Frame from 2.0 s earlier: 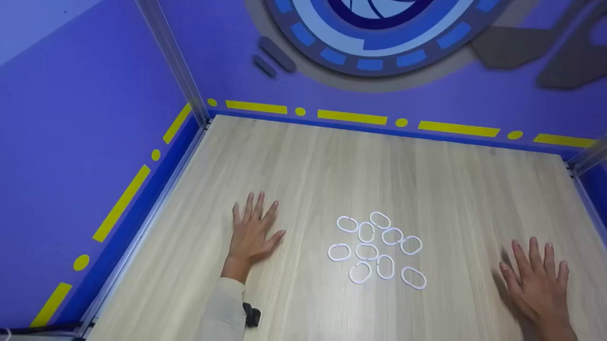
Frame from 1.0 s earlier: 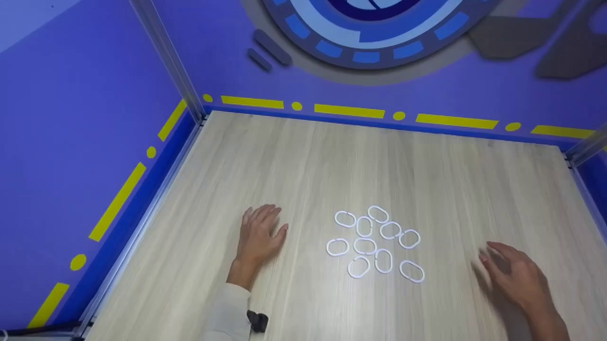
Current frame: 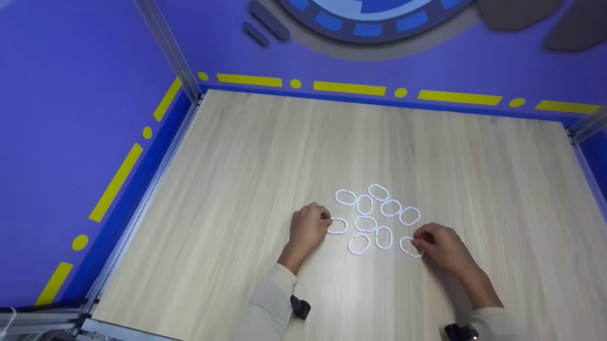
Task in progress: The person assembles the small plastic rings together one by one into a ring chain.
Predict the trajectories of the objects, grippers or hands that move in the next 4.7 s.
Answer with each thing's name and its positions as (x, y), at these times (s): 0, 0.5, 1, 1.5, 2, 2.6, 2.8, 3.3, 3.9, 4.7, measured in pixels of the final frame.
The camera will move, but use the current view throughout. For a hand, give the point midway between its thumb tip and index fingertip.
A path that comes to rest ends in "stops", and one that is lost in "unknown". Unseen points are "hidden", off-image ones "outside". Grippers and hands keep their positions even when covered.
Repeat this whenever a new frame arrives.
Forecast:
white plastic ring: (336, 225) (333, 223) (338, 224) (356, 223) (365, 218) (368, 219) (365, 221) (357, 227) (335, 229) (330, 230)
white plastic ring: (412, 247) (413, 245) (409, 235) (387, 223) (380, 209) (376, 211) (377, 210) (377, 223) (353, 225) (349, 224)
left hand: (334, 223) (331, 221) (338, 221) (354, 222) (363, 217) (366, 220) (363, 219) (368, 225) (347, 229) (343, 229)
right hand: (418, 244) (418, 242) (414, 232) (393, 221) (387, 208) (382, 208) (384, 207) (381, 219) (388, 227) (385, 244)

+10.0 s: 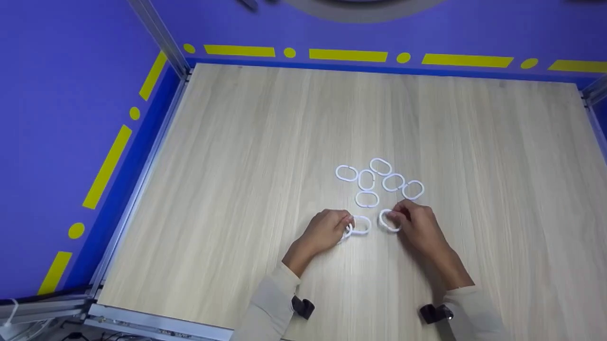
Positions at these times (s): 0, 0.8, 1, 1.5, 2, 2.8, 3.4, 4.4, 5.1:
white plastic ring: (390, 220) (368, 212) (367, 219) (368, 221) (372, 224) (373, 224) (372, 226) (370, 224) (370, 220)
white plastic ring: (367, 199) (367, 199) (367, 199) (367, 199) (367, 199) (367, 199) (367, 199) (384, 207) (385, 232)
left hand: (355, 226) (353, 226) (353, 226) (349, 221) (363, 211) (369, 227) stops
right hand: (393, 218) (374, 214) (371, 218) (373, 219) (375, 219) (376, 220) (375, 220) (392, 218) (391, 228)

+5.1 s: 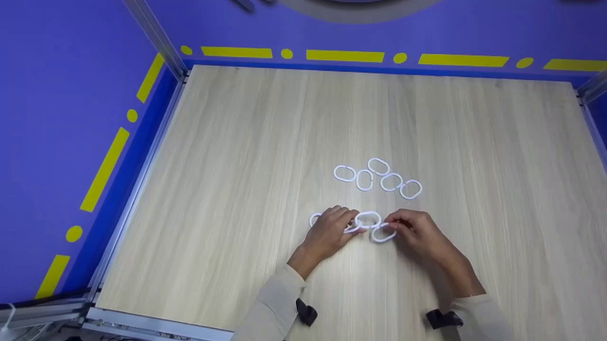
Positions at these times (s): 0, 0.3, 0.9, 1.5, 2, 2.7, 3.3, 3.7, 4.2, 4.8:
white plastic ring: (411, 189) (411, 189) (411, 189) (411, 189) (411, 189) (411, 189) (411, 189) (410, 192) (405, 203) (385, 210)
left hand: (365, 227) (365, 227) (363, 227) (359, 226) (383, 224) (379, 227) stops
right hand: (389, 228) (381, 229) (388, 223) (388, 224) (389, 224) (389, 223) (417, 196) (414, 196) (409, 203) (390, 209)

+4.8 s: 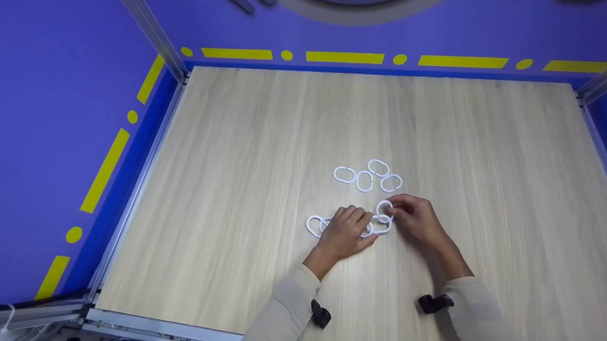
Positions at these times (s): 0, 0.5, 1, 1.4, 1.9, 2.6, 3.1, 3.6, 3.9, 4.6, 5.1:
white plastic ring: (329, 226) (329, 226) (329, 226) (329, 226) (329, 226) (327, 223) (325, 221) (327, 221) (326, 220) (327, 214) (319, 208)
white plastic ring: (379, 224) (380, 224) (380, 225) (380, 225) (381, 225) (372, 219) (378, 222) (375, 224) (374, 224) (369, 224) (358, 224)
white plastic ring: (385, 211) (386, 213) (386, 213) (386, 213) (386, 216) (389, 215) (386, 213) (386, 212) (385, 213) (384, 216) (374, 218)
left hand: (377, 228) (377, 229) (377, 229) (377, 229) (377, 229) (369, 222) (382, 219) (384, 218) (383, 219) (382, 222) (373, 224)
right hand: (390, 210) (389, 212) (390, 212) (389, 212) (389, 214) (395, 218) (393, 216) stops

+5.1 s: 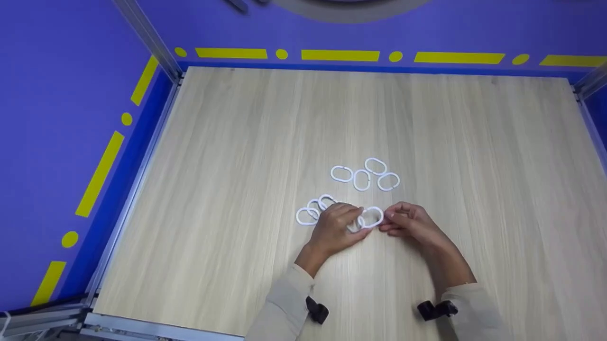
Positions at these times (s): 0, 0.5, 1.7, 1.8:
white plastic ring: (389, 181) (389, 181) (391, 192) (393, 195)
right hand: (388, 218) (404, 189) stops

